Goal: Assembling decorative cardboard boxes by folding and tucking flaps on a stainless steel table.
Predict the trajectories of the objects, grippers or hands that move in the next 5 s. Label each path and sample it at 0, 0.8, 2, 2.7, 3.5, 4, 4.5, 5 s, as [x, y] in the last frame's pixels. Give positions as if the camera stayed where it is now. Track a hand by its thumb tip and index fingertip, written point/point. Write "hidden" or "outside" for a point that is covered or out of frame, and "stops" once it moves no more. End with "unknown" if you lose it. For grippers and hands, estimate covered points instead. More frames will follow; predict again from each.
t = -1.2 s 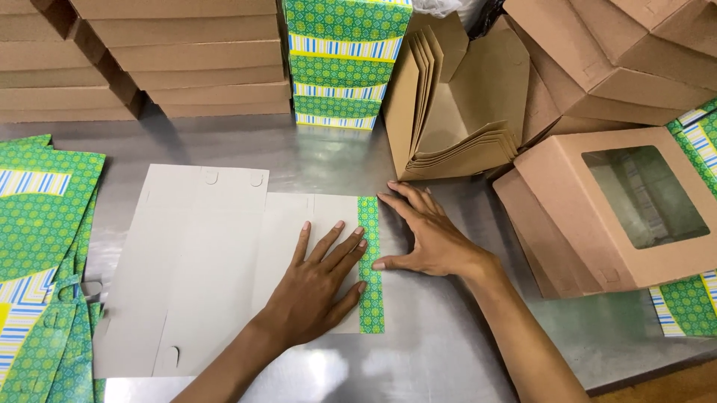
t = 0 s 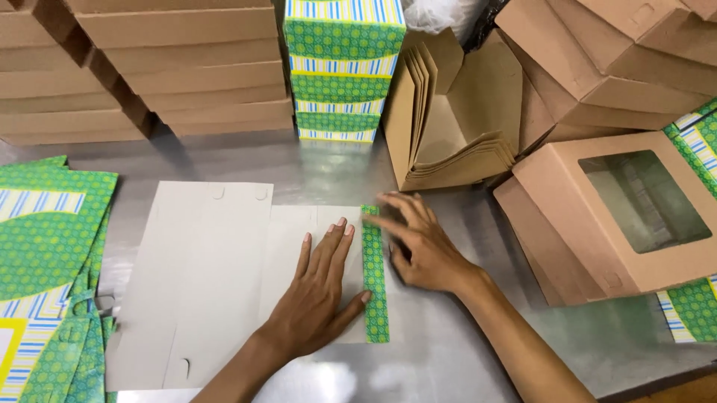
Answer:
green patterned flat cardboard box blank: [241, 280] [270, 273] [261, 240] [256, 266] [253, 274] stops
left hand: [371, 293]/[353, 230] [260, 286]/[283, 228] [141, 219]/[145, 208] [359, 299]/[360, 252] [376, 312]/[380, 262] [375, 311]/[374, 264] [375, 311]/[367, 268] [373, 309]/[368, 269]
right hand: [392, 246]/[364, 219] [422, 223]/[430, 217] [408, 226]/[408, 208] [386, 261]/[414, 271] [380, 247]/[376, 236] [378, 228]/[396, 217] [374, 266]/[387, 206] [376, 298]/[381, 210]

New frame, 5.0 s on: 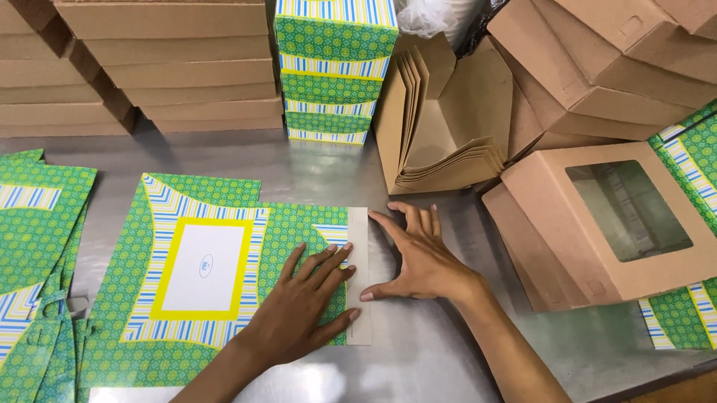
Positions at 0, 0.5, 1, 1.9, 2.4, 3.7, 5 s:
left hand: [359, 314]/[355, 273] [359, 319]/[354, 273] [361, 320]/[355, 272] [360, 319]/[354, 273] [360, 320]/[354, 272] [361, 320]/[354, 273] [353, 305]/[333, 233]
right hand: [363, 302]/[369, 213] [363, 300]/[368, 213] [364, 246]/[369, 215] [366, 240]/[375, 208] [366, 280]/[374, 209] [369, 236]/[379, 215] [382, 271]/[374, 268]

